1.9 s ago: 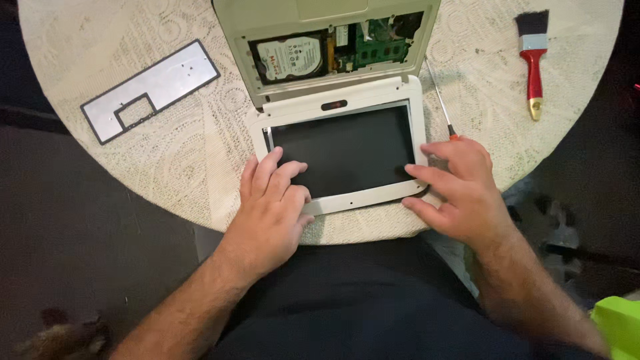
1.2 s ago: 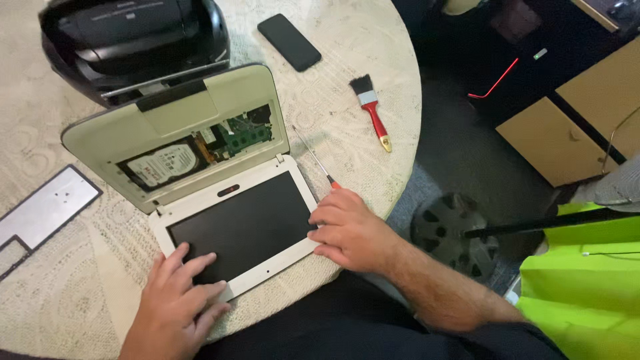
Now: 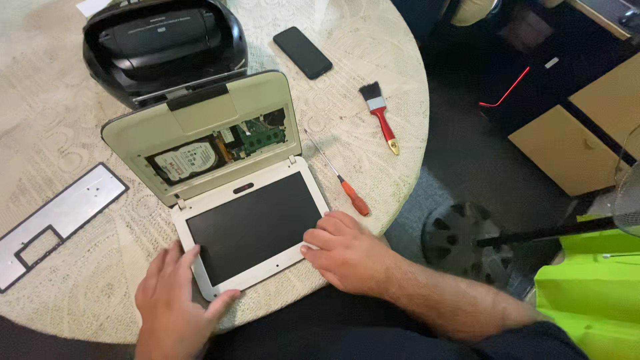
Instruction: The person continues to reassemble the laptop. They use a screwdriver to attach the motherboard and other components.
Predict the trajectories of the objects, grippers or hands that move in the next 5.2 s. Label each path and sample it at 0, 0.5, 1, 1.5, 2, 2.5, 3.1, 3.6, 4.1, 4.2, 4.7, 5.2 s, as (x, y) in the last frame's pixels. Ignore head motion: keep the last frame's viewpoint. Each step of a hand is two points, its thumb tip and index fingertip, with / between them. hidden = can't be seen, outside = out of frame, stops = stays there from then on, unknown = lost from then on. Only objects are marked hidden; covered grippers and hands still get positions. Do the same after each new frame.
small white laptop: (243, 187) (243, 187) (245, 187) (235, 183) (222, 179) (223, 180) (217, 185) (225, 178) (230, 177) (233, 177) (237, 178) (242, 176)
left hand: (239, 289)/(200, 245) (244, 290)/(189, 234) (242, 287)/(187, 231) (202, 283)/(187, 237) (186, 269)/(185, 265) (187, 267)/(193, 259) (219, 262)/(225, 257) (184, 266)/(178, 264) (177, 243)/(173, 242) (173, 233)/(173, 231) (179, 225)/(177, 232) (178, 198)/(179, 206)
right hand: (311, 257)/(308, 254) (300, 274)/(301, 258) (271, 290)/(270, 275) (313, 256)/(303, 239) (329, 198)/(332, 198) (331, 195)/(332, 204) (248, 248)/(251, 249) (332, 199)/(332, 207) (320, 186)/(324, 190) (315, 181)/(318, 182) (305, 181)/(318, 187) (297, 159)/(308, 162)

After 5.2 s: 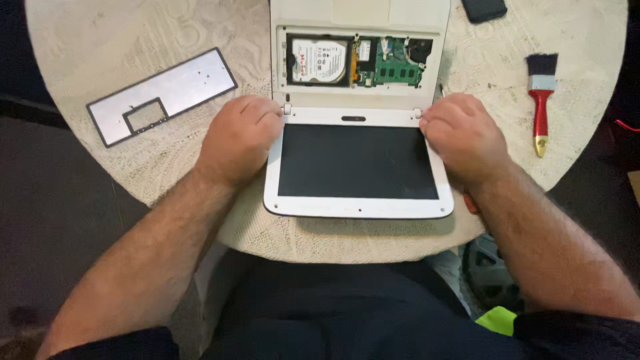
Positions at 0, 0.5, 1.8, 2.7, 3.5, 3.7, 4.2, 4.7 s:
small white laptop: (353, 117) (354, 119) (353, 127) (349, 127) (345, 127) (346, 124) (348, 129) (349, 130)
left hand: (283, 118)/(279, 125) (293, 128)/(304, 120) (296, 123)/(278, 103) (285, 133)/(286, 109) (277, 125)/(286, 114) (289, 124)/(282, 111) (287, 124)/(276, 102) (286, 124)/(276, 100)
right hand: (418, 120)/(428, 126) (436, 140)/(407, 118) (394, 166)/(394, 134) (329, 181)/(327, 134) (346, 160)/(347, 129) (343, 170)/(338, 130) (354, 164)/(350, 130) (383, 164)/(382, 133)

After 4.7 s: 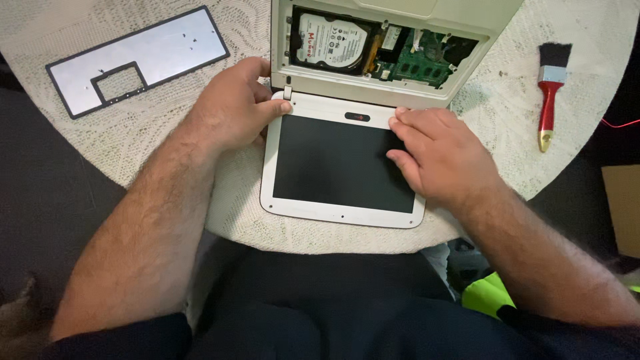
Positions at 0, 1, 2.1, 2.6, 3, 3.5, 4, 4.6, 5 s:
small white laptop: (357, 115) (360, 103) (361, 102) (361, 104) (361, 104) (366, 106) (368, 111) stops
left hand: (288, 106)/(276, 77) (268, 87)/(282, 88) (252, 116)/(258, 114) (271, 128)/(269, 136) (269, 135)/(273, 139) (271, 177)/(274, 181) (281, 202)/(274, 198) (279, 209)/(274, 201) (274, 216)/(273, 214)
right hand: (390, 155)/(391, 121) (434, 107)/(440, 112) (446, 121)/(454, 133) (441, 137)/(448, 150) (440, 152)/(445, 161) (448, 193)/(452, 202) (459, 201)/(468, 208) (462, 199)/(470, 204) (453, 210)/(463, 215)

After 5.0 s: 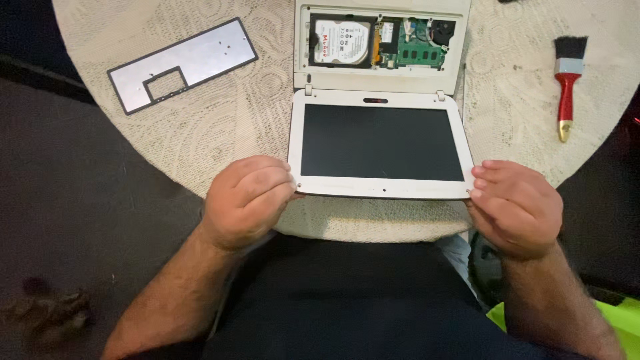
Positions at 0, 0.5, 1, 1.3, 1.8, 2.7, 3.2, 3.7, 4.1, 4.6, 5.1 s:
small white laptop: (375, 100) (377, 104) (375, 110) (375, 110) (378, 106) (370, 107) (370, 102) (366, 98) (363, 92) stops
orange-handled screwdriver: (463, 133) (463, 133) (463, 133) (463, 133) (463, 133) (463, 133) (463, 133) (463, 133) (467, 143) (571, 149) (607, 128)
left hand: (291, 186)/(291, 186) (301, 192)/(294, 183) (312, 217)/(298, 155) (312, 217)/(293, 134) (300, 0)/(303, 9) (288, 20)/(302, 24) (287, 14)/(300, 26) (281, 4)/(298, 9) (344, 76)/(341, 45) (416, 151)/(415, 148) (413, 144)/(412, 143)
right hand: (463, 193)/(472, 197) (446, 200)/(459, 188) (425, 216)/(447, 160) (420, 203)/(444, 144) (424, 207)/(446, 146) (421, 203)/(442, 147) (425, 199)/(445, 151) (426, 196)/(444, 153) (468, 174)/(450, 172) (567, 165)/(590, 170) (632, 141)/outside

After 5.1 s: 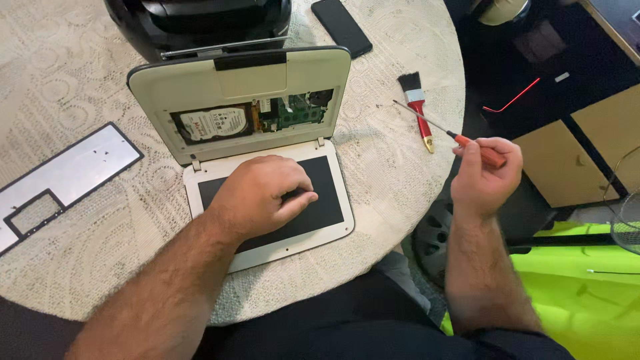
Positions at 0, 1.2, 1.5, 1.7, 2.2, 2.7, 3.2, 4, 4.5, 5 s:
orange-handled screwdriver: (453, 135) (415, 179) (409, 180) (402, 182) (403, 182) (402, 180) (401, 183) (400, 189) stops
tiny screw: (394, 101) (318, 176) (318, 176) (316, 179) (314, 175) (312, 174) (308, 174) (305, 178) (301, 176) (299, 176)
left hand: (314, 195)/(314, 193) (314, 188)/(318, 164) (314, 180)/(319, 169) (313, 176)/(320, 174) (310, 175)/(312, 174) (307, 177)/(309, 170) (304, 176)/(306, 166) (304, 177)/(302, 169) stops
right hand: (470, 141)/(480, 144) (462, 174)/(460, 172) (457, 176)/(460, 174) (452, 178)/(454, 174) (454, 180)/(455, 176) (456, 181)/(458, 177) (453, 188)/(455, 181) (454, 195)/(456, 187) (455, 199)/(456, 191) (454, 203)/(456, 192)

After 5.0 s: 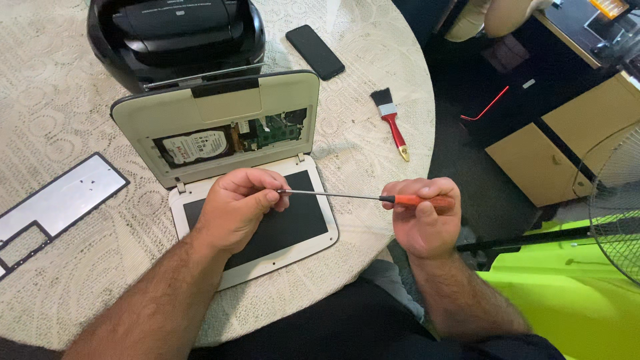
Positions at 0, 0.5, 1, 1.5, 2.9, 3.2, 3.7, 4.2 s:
orange-handled screwdriver: (375, 198) (385, 197) (387, 205) (392, 210) (382, 223) (375, 226) (364, 223) (359, 219)
tiny screw: (279, 191) (295, 198) (304, 208) (307, 226) (321, 235) (318, 235) hidden hidden
left hand: (281, 194)/(277, 186) (293, 197)/(295, 196) (300, 209)/(302, 209) (306, 227)/(306, 230) (307, 256)/(311, 231) (311, 255)/(315, 232) (336, 235)/(345, 242) (340, 233)/(342, 237)
right hand: (424, 205)/(426, 195) (434, 197)/(436, 187) (434, 215)/(467, 193) (433, 211)/(466, 181) (405, 219)/(438, 202) (397, 228)/(422, 206) (375, 240)/(376, 199) (377, 220)/(374, 194)

